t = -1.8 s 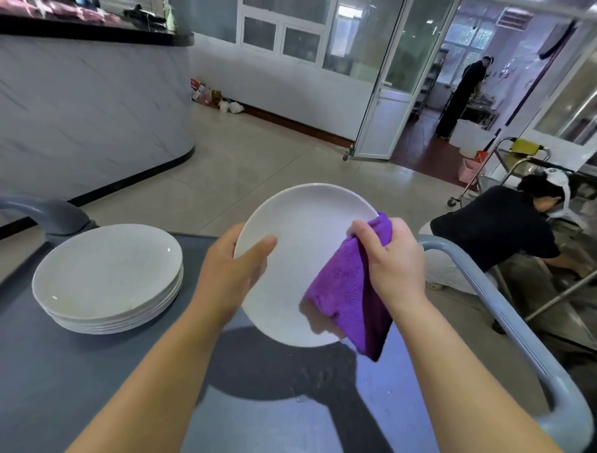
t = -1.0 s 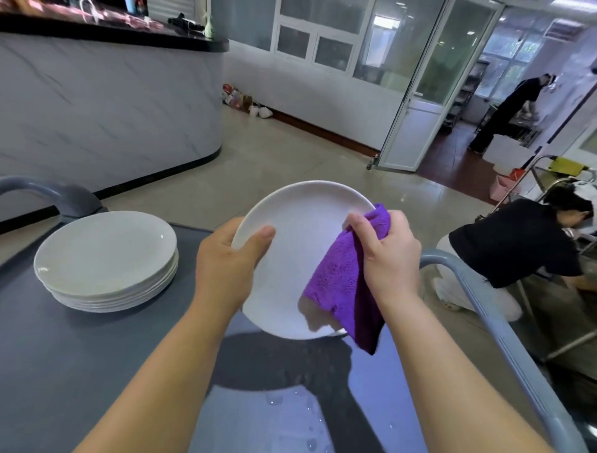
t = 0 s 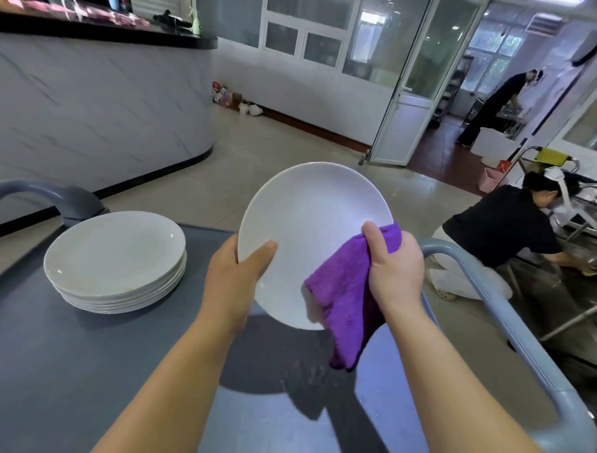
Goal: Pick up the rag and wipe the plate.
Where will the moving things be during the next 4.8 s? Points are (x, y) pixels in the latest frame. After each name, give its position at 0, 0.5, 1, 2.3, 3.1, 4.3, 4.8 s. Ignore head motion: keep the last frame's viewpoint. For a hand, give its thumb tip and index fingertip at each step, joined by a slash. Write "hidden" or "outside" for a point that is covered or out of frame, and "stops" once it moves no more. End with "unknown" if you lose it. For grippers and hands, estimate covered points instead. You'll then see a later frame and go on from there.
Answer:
white round plate: (315, 246) (306, 238) (312, 222) (292, 258) (279, 255) (311, 270) (282, 292)
purple rag with black trim: (347, 290) (321, 295) (333, 278) (338, 261) (313, 264) (376, 302) (360, 257)
left hand: (281, 237)/(272, 228) (260, 223)/(259, 219) (264, 205)/(266, 207) (254, 235)/(270, 245) (233, 223)/(251, 227) (298, 279)/(266, 246) (271, 287)/(236, 269)
right hand: (372, 218)/(377, 240) (363, 232)/(361, 255) (376, 212)/(379, 233) (334, 232)/(342, 216) (294, 284)/(293, 257) (347, 289)/(353, 252) (363, 222)/(361, 228)

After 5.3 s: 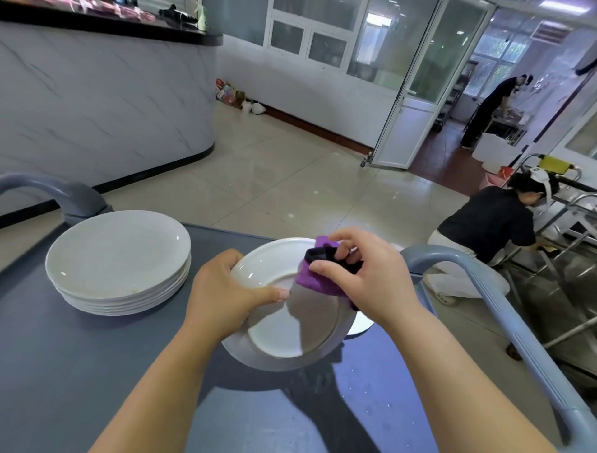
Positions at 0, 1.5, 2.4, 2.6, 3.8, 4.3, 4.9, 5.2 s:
white round plate: (288, 305) (303, 254) (295, 260) (296, 252) (324, 253) (321, 250) (303, 250) (299, 254)
purple rag with black trim: (325, 268) (357, 288) (357, 280) (340, 301) (371, 296) (362, 305) (334, 342) (375, 289)
left hand: (289, 294)/(247, 282) (294, 266)/(266, 242) (272, 248)/(243, 242) (283, 257)/(252, 250) (311, 263)/(279, 249) (306, 257)/(282, 242) (272, 235)/(259, 230) (273, 237)/(271, 242)
right hand: (308, 262)/(324, 244) (366, 232)/(362, 262) (363, 223)/(355, 252) (359, 246)/(345, 278) (388, 243)/(378, 265) (387, 255)/(370, 271) (355, 284)/(347, 298) (390, 258)/(395, 248)

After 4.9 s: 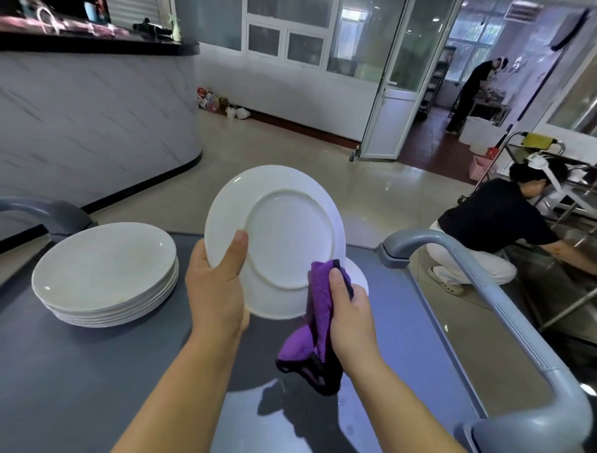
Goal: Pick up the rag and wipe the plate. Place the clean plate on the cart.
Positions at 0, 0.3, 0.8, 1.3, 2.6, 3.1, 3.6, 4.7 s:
white round plate: (276, 242) (273, 247) (272, 250) (282, 259) (295, 255) (206, 258) (97, 281) (111, 262)
purple rag with black trim: (317, 329) (352, 274) (291, 286) (294, 272) (330, 324) (280, 310) (229, 296) (262, 297)
left hand: (243, 231)/(232, 227) (245, 232)/(242, 237) (243, 237)/(240, 243) (261, 241)/(258, 241) (242, 278)/(238, 274) (145, 287)/(152, 280) (42, 315)/(50, 318) (100, 302)/(80, 300)
right hand: (332, 270)/(327, 285) (363, 242)/(368, 233) (294, 288)/(286, 260) (299, 275)/(290, 247) (341, 267)/(342, 280) (266, 272)/(267, 278) (212, 271)/(224, 280) (237, 274)/(250, 277)

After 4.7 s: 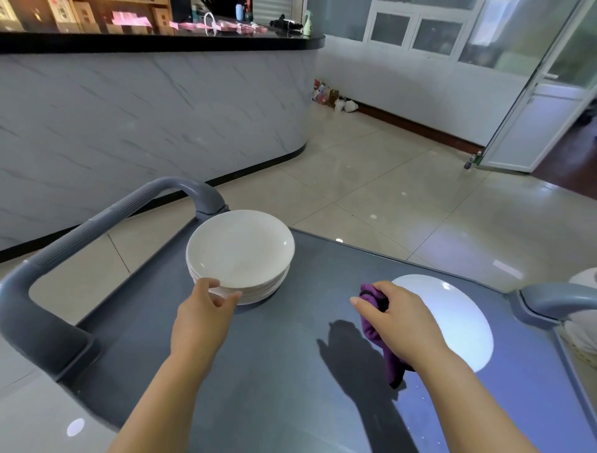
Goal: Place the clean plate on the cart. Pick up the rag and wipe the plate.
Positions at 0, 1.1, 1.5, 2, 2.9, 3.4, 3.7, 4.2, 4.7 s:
purple rag with black trim: (377, 327) (555, 409) (558, 419) (570, 426) outside outside outside outside outside
white round plate: (444, 321) (467, 323) (471, 337) (510, 357) outside outside outside outside outside
left hand: (233, 288)/(219, 281) (403, 324)/(383, 326) (406, 343)/(398, 325) (414, 334)/(414, 317) (496, 295)/(514, 282) (490, 305)/(516, 295) (500, 315)/(518, 318) (544, 342)/(553, 326) (541, 311)/(560, 304)
right hand: (355, 296)/(365, 301) (531, 369)/(549, 386) (527, 371)/(550, 393) (546, 374)/(560, 392) outside outside outside outside outside

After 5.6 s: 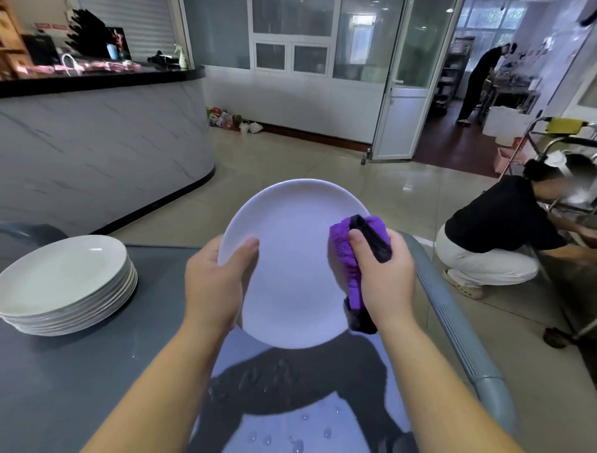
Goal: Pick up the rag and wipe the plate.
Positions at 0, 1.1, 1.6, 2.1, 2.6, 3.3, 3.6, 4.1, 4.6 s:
purple rag with black trim: (355, 262) (364, 258) (373, 258) (374, 269) (360, 288) (351, 297) (321, 255) (258, 306) (243, 236)
white round plate: (297, 263) (303, 264) (314, 264) (319, 262) (316, 255) (281, 243) (283, 268) (246, 269) (260, 278)
left hand: (257, 238)/(259, 237) (271, 243)/(264, 233) (282, 244)/(272, 231) (282, 251)/(274, 245) (276, 249)/(279, 242) (235, 235)/(253, 243) (237, 245)/(251, 282) (193, 238)/(199, 283) (201, 244)/(215, 288)
right hand: (354, 230)/(361, 230) (355, 231)/(367, 229) (363, 228)/(370, 231) (369, 238)/(375, 242) (365, 251)/(367, 260) (356, 268)/(365, 267) (330, 234)/(341, 224) (258, 309)/(262, 284) (237, 235)/(244, 211)

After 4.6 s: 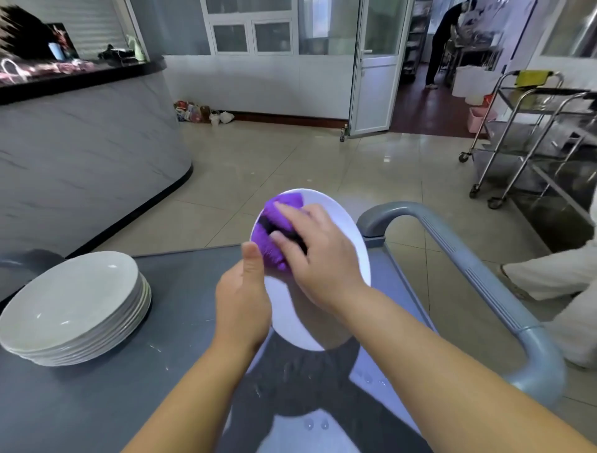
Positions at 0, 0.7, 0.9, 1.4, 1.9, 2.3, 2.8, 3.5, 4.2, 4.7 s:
purple rag with black trim: (278, 229) (323, 307) (360, 246) (341, 300) (346, 308) (352, 308) (409, 303) (408, 272) (316, 269) (281, 252)
white round plate: (312, 269) (308, 282) (331, 285) (308, 274) (289, 281) (305, 277) (330, 290) (325, 320) (269, 293) (238, 280)
left hand: (247, 243)/(265, 287) (257, 246)/(269, 287) (282, 254)/(283, 308) (252, 256)/(266, 306) (255, 272)/(264, 278) (273, 261)/(285, 273) (313, 281)/(278, 263) (322, 306)/(264, 302) (272, 270)/(218, 285) (229, 261)/(192, 284)
right hand: (275, 228)/(272, 203) (320, 309)/(311, 288) (363, 240)/(366, 222) (340, 300)/(337, 279) (326, 355)/(336, 280) (359, 320)/(340, 293) (377, 289)/(378, 272) (373, 227)/(398, 232) (309, 245)/(308, 253) (263, 229)/(282, 191)

